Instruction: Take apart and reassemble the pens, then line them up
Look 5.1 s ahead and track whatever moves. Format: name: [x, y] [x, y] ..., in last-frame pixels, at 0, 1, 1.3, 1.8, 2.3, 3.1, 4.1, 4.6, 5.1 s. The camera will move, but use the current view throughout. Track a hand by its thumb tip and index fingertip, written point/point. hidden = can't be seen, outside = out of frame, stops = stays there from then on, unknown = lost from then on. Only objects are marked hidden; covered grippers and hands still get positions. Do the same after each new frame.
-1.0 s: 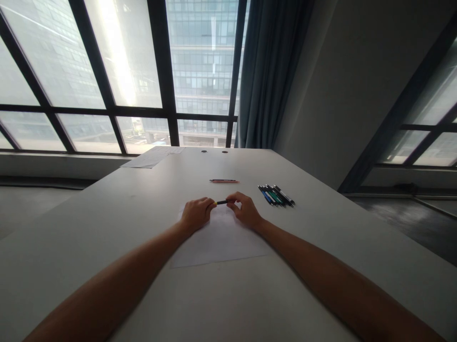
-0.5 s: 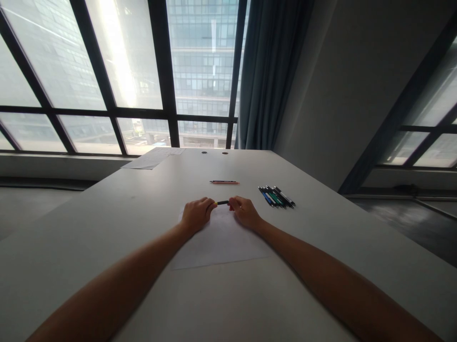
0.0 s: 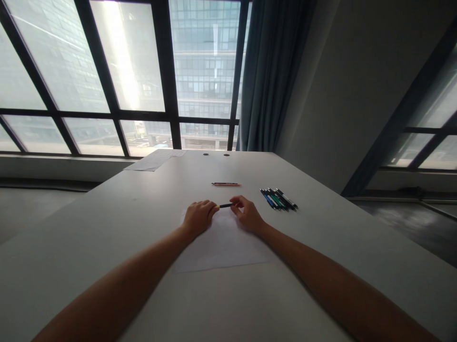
yellow pen with black grip: [218, 207] [216, 206] [217, 206] [216, 206] [217, 207] [217, 208] [211, 210] [201, 214] [201, 215]
right hand: [230, 206]/[230, 202] [244, 197]/[240, 196] [242, 199]/[239, 198] [241, 201]/[238, 199] [245, 202]/[239, 199] [231, 207]/[228, 207] [231, 208]/[230, 210] [239, 202]/[238, 201] [240, 204]/[240, 204]

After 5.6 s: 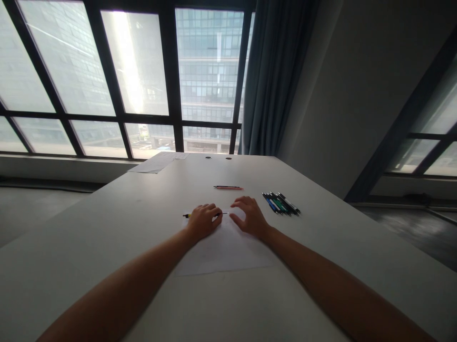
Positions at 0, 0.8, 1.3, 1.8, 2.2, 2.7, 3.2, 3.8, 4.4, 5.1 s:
yellow pen with black grip: [203, 216] [199, 214] [200, 214] [202, 217] [205, 219] [222, 209] [222, 204] [220, 208] [217, 208] [213, 204]
thin ink refill: [224, 214] [233, 201] [230, 207] [229, 206] [227, 205] [227, 205] [235, 210] [234, 208] [232, 206] [234, 200]
left hand: [222, 215]/[221, 216] [218, 211]/[216, 213] [219, 212]/[218, 214] [226, 218]/[223, 199] [229, 222]/[225, 200] [217, 206]/[217, 208] [211, 208]/[214, 212] [222, 212]/[224, 204] [217, 211]/[220, 208] [212, 205]/[212, 206]
right hand: [232, 214]/[231, 208] [245, 204]/[242, 205] [239, 209]/[240, 210] [225, 216]/[223, 210] [219, 222]/[216, 221] [228, 212]/[227, 212] [230, 210]/[232, 208] [228, 207]/[227, 208] [241, 205]/[240, 208] [247, 200]/[243, 203]

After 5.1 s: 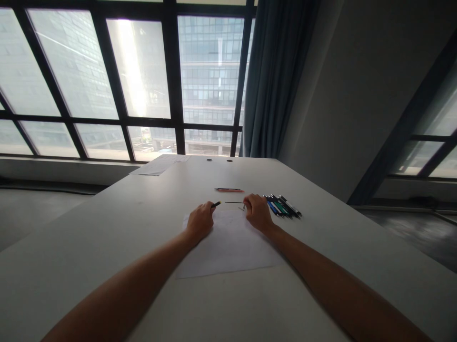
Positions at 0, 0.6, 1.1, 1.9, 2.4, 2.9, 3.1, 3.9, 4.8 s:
yellow pen with black grip: [214, 206] [216, 208] [218, 211] [220, 212] [219, 212] [218, 210] [220, 212] [223, 214] [224, 214]
thin ink refill: [235, 202] [227, 205] [230, 209] [230, 210] [231, 211] hidden hidden hidden hidden
small pen tip cone: hidden hidden hidden hidden [244, 208] [232, 207] [230, 211] [230, 213] hidden
left hand: [213, 208]/[213, 209] [215, 211]/[217, 210] [216, 215]/[219, 212] [217, 216]/[221, 213] [217, 215]/[220, 213] [216, 215]/[219, 212] [217, 216]/[222, 214] stops
right hand: [247, 203]/[244, 205] [242, 206]/[240, 204] [241, 204]/[238, 205] [231, 210]/[228, 211] [246, 207]/[242, 205] [234, 210]/[232, 209] [232, 211]/[230, 211] [230, 214]/[230, 213] [231, 214]/[231, 216]

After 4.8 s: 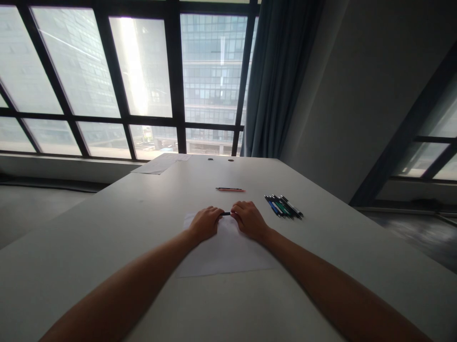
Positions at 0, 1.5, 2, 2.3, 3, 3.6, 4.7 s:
yellow pen with black grip: [225, 214] [245, 211] [246, 210] [250, 211] [256, 207] [252, 207] [235, 211]
left hand: [220, 217]/[225, 215] [219, 216]/[220, 215] [220, 216]/[220, 215] [220, 216]/[220, 216] [219, 216]/[221, 216] [219, 216]/[220, 216] [234, 233]/[237, 225]
right hand: [232, 213]/[232, 215] [228, 222]/[238, 221] [225, 222]/[236, 219] [239, 204]/[242, 211] [237, 216]/[240, 216] [239, 219]/[243, 218] [239, 210]/[231, 197]

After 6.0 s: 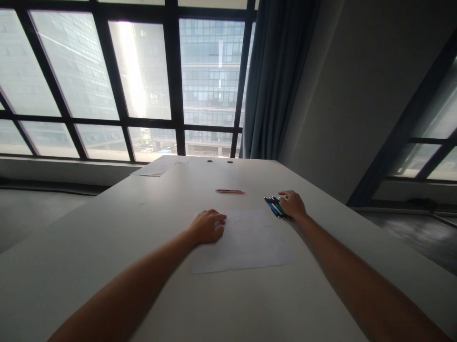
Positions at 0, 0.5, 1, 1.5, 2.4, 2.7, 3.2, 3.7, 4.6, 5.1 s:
orange pen: [231, 192] [230, 191] [235, 199] [229, 211] [229, 213] [233, 210] [230, 204] [227, 210] stops
left hand: [221, 228]/[226, 224] [221, 227]/[225, 225] [222, 224]/[225, 224] [220, 212]/[222, 211] [227, 217]/[225, 213] [226, 217]/[228, 207] [216, 207]/[215, 208] [222, 213]/[225, 211] [218, 212]/[221, 213] [218, 213]/[221, 214]

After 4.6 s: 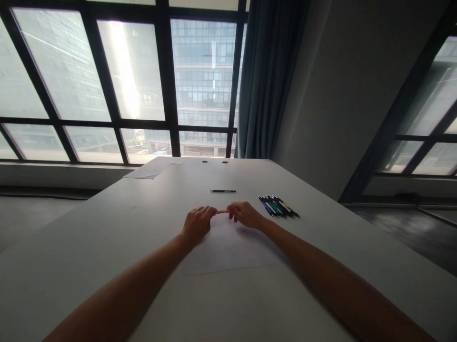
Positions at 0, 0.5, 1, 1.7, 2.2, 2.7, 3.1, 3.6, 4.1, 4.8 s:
orange pen: [219, 212] [219, 213] [219, 213] [220, 213] [216, 213] [216, 214] [217, 214] [216, 215] [217, 214] [198, 222]
small orange pen tip: hidden hidden hidden [230, 212] [238, 205] [238, 203] [241, 204] [243, 209] hidden hidden
right hand: [226, 210]/[227, 216] [227, 210]/[230, 216] [228, 212]/[229, 216] [229, 214]/[229, 214] [236, 203]/[238, 207] [238, 204]/[239, 204] [242, 205]/[242, 205] [244, 208]/[244, 209] [228, 214]/[226, 213] [235, 208]/[234, 209]

